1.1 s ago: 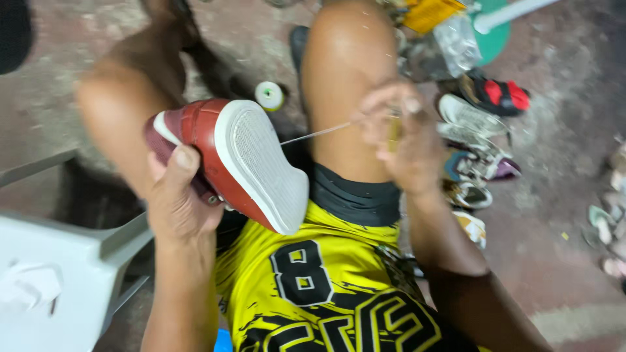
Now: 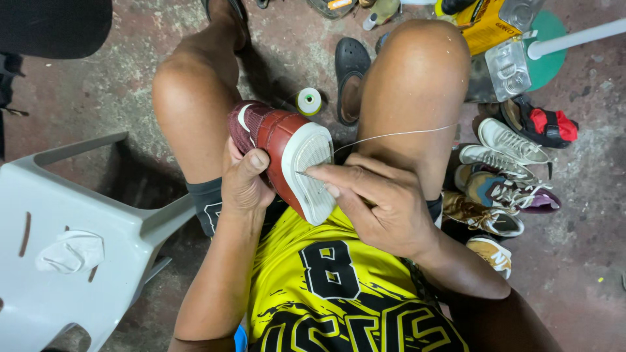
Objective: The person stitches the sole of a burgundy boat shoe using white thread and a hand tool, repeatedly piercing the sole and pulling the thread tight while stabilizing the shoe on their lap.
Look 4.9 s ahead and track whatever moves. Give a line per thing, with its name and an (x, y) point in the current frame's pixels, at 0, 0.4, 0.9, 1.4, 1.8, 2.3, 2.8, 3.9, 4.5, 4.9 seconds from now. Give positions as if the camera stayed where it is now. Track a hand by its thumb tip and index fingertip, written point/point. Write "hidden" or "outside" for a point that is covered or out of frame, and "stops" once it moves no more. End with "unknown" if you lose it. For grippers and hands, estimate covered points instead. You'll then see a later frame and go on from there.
burgundy boat shoe with white sole: (284, 156) (285, 155) (292, 141) (312, 148) (303, 148) (296, 146) (322, 177) (302, 175) (299, 174) (295, 172)
stitching awl: (311, 176) (317, 171) (345, 173) (367, 174) (358, 174) hidden hidden (373, 174) hidden hidden
left hand: (259, 156)/(263, 119) (273, 156)/(265, 120) (321, 169)/(316, 147) (344, 196)/(333, 160) (338, 197)/(332, 170) (334, 195)/(328, 161) (255, 196)/(249, 193) (298, 189)/(309, 172) (301, 188)/(308, 164) (300, 191)/(305, 162)
right hand: (332, 185)/(315, 169) (344, 184)/(325, 163) (375, 181)/(353, 158) (375, 199)/(360, 175) (375, 197)/(353, 176) (362, 191)/(351, 176) (388, 187)/(386, 176) (378, 179)/(370, 170) (374, 181)/(366, 172) (373, 184)/(368, 176)

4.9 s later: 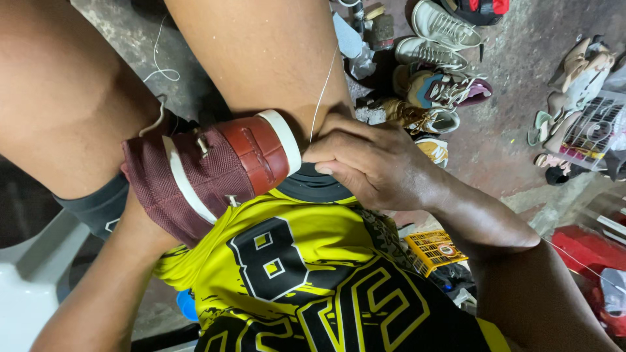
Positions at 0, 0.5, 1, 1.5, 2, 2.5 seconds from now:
burgundy boat shoe with white sole: (212, 174) (216, 173) (201, 172) (183, 188) stops
stitching awl: hidden hidden (338, 145) (361, 146) hidden hidden
white thread: (320, 100) (320, 100) (304, 118) (299, 157) (298, 177) (308, 210)
left hand: (229, 186)/(223, 147) (211, 180)/(211, 155) (200, 198)/(207, 171) (271, 247)/(251, 247) (284, 190)/(278, 184) (305, 211)/(310, 145)
right hand: (321, 168)/(312, 160) (308, 172)/(326, 156) (324, 174)/(379, 137) (324, 165)/(376, 140) (337, 250)/(311, 178) (324, 194)/(323, 190)

